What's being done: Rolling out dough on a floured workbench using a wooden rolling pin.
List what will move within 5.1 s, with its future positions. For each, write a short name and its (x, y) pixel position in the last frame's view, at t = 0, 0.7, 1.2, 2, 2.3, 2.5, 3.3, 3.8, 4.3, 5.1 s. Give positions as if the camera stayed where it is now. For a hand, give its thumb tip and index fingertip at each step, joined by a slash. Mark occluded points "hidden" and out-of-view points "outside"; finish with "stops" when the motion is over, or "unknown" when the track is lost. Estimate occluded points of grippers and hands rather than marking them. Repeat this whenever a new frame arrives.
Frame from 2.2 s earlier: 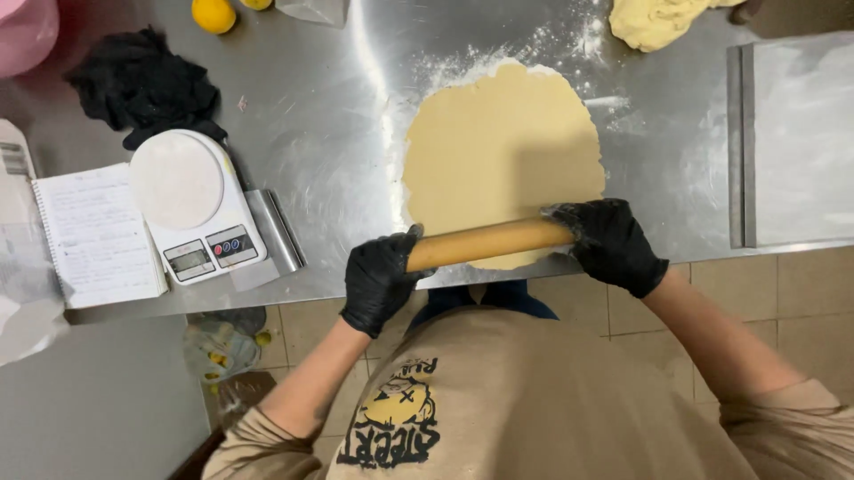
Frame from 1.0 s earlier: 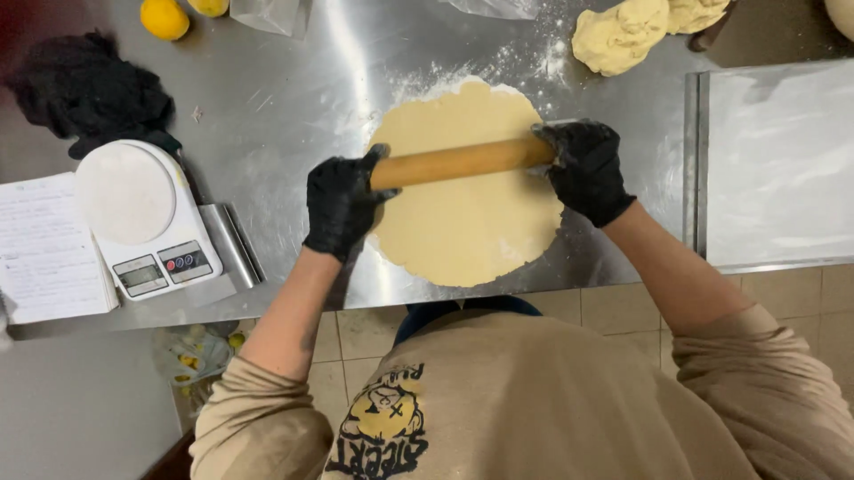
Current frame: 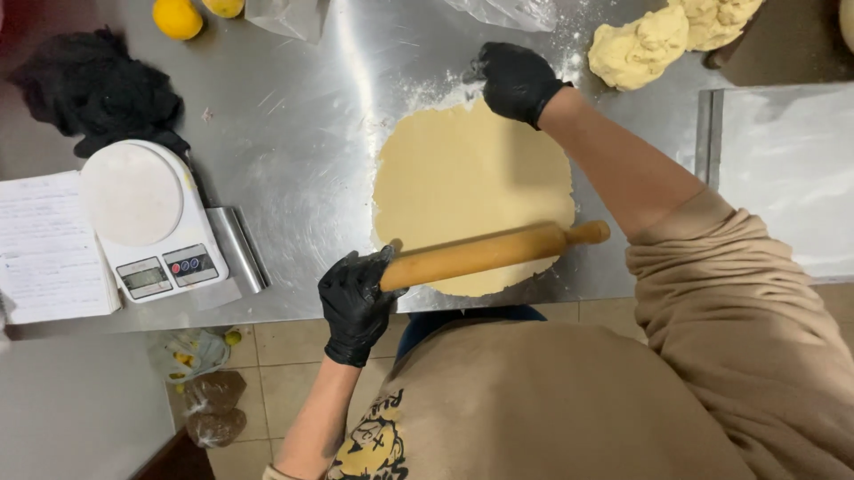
wooden rolling pin: (472, 256) (304, 163) (280, 158) (288, 134) stops
flat round dough sheet: (472, 195) (472, 195) (472, 195) (472, 195) (472, 195) (472, 195) (481, 185) (476, 196) (479, 199) outside
left hand: (407, 282)/(392, 248) (299, 252)/(270, 235) (291, 248)/(265, 235) (350, 273)/(349, 248) (362, 259)/(356, 226) (358, 235)/(344, 199) (420, 139)/(397, 124) (374, 189)/(392, 188) (423, 204)/(433, 182) outside
right hand: (493, 88)/(472, 83) (560, 147)/(549, 119) (470, 284)/(491, 228) (388, 285)/(390, 228) (428, 237)/(442, 183) (526, 155)/(549, 121) (547, 140)/(566, 123) (575, 178)/(560, 176) (582, 209)/(568, 198) outside

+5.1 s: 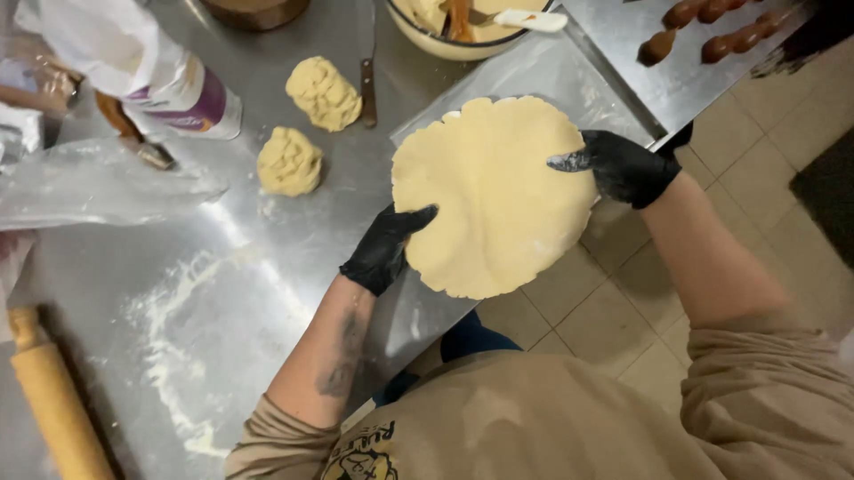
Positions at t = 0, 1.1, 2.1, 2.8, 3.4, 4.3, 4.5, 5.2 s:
flat round dough sheet: (491, 195) (531, 111) (534, 127) (519, 129) stops
lump of yellow dough: (290, 161) (290, 161) (290, 161) (284, 207) outside outside outside (241, 402)
left hand: (429, 207)/(439, 189) (525, 175)/(513, 172) (492, 133)/(443, 79) (290, 203)/(242, 179) outside outside outside (164, 427)/(200, 395)
right hand: (536, 160)/(522, 148) (603, 105)/(587, 93) (530, 109)/(540, 59) (423, 210)/(409, 184) (203, 305)/(171, 268) (248, 397)/(237, 329) (234, 464)/(199, 412) (171, 446)/(171, 431)

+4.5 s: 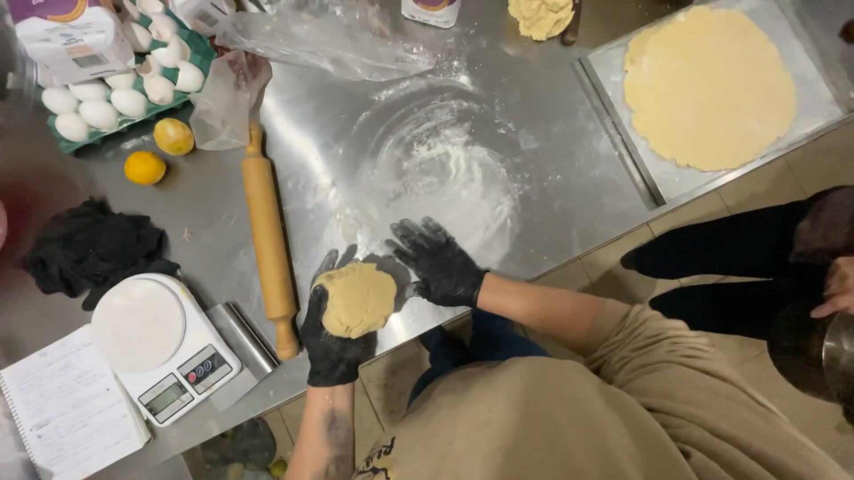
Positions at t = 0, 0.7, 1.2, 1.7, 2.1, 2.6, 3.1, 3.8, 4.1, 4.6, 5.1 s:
lump of yellow dough: (355, 299) (417, 240) (396, 217) (408, 252) (407, 252) (412, 203) (410, 242) (407, 244) (393, 240) (412, 246) (394, 222)
left hand: (318, 289)/(337, 257) (385, 223)/(417, 210) (381, 212)/(364, 195) (352, 212)/(403, 199) (373, 208)/(403, 201) (318, 208)/(353, 176) (377, 212)/(385, 200) (385, 227)/(390, 212) (358, 220)/(370, 200) (359, 210)/(389, 206) (329, 222)/(360, 216)
right hand: (410, 283)/(398, 230) (400, 233)/(404, 221) (417, 206)/(412, 183) (396, 250)/(393, 203) (403, 261)/(409, 199) (417, 208)/(422, 158) (405, 237)/(400, 181) (409, 246)/(401, 218) (406, 253)/(397, 201) (395, 241)/(398, 192) (406, 244)/(404, 211)

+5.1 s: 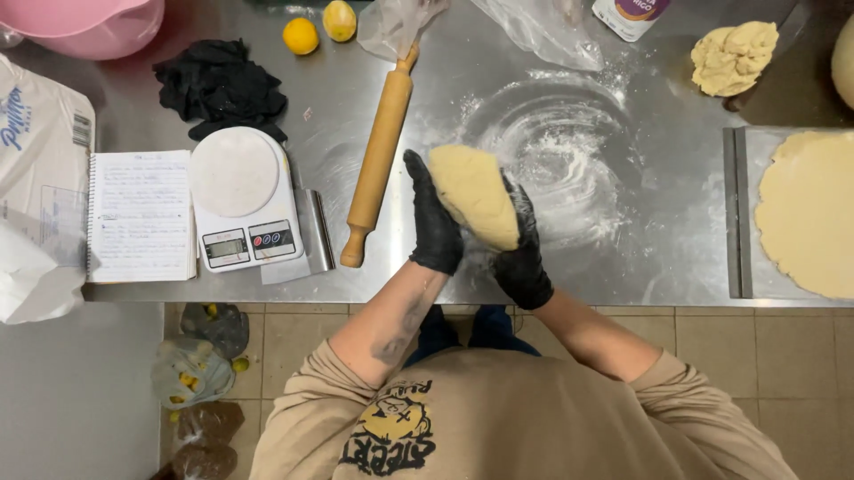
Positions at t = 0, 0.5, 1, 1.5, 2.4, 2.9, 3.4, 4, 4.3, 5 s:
lump of yellow dough: (474, 196) (476, 195) (501, 179) (477, 211) (501, 224) (495, 223) (493, 220) (502, 214) (544, 197) (533, 212)
left hand: (414, 167)/(446, 175) (457, 171)/(462, 149) (435, 162)/(452, 147) (474, 200)/(477, 172) (481, 206)/(498, 175) (480, 199)/(485, 172) (467, 198)/(491, 159) (486, 210)/(491, 174) (518, 168)/(528, 149) (349, 160)/(359, 150)
right hand: (471, 222)/(484, 189) (466, 224)/(481, 190) (476, 213)/(502, 157) (488, 203)/(494, 161) (508, 220)/(520, 154) (516, 216)/(521, 155) (489, 223)/(506, 167) (518, 210)/(530, 164) (559, 169)/(557, 148) (503, 191)/(525, 143)

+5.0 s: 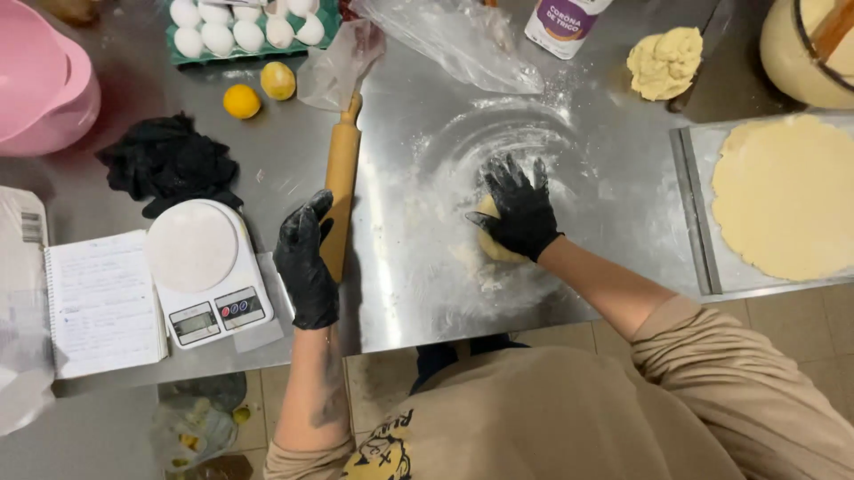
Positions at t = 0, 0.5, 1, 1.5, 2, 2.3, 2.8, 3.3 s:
wooden rolling pin: (339, 200) (339, 187) (426, 233) (544, 255) (486, 277) (481, 287) (502, 292) (493, 234)
lump of yellow dough: (504, 227) (527, 199) (509, 206) stops
left hand: (307, 210)/(316, 197) (374, 241)/(314, 198) (389, 287)/(377, 234) (488, 268)/(511, 231) (433, 332)/(445, 286) (428, 331)/(440, 287) (458, 322)/(475, 273) (469, 257)/(481, 222)
right hand: (472, 209)/(486, 158) (458, 229)/(471, 165) (529, 164)/(528, 125) (625, 206)/(617, 189) unknown

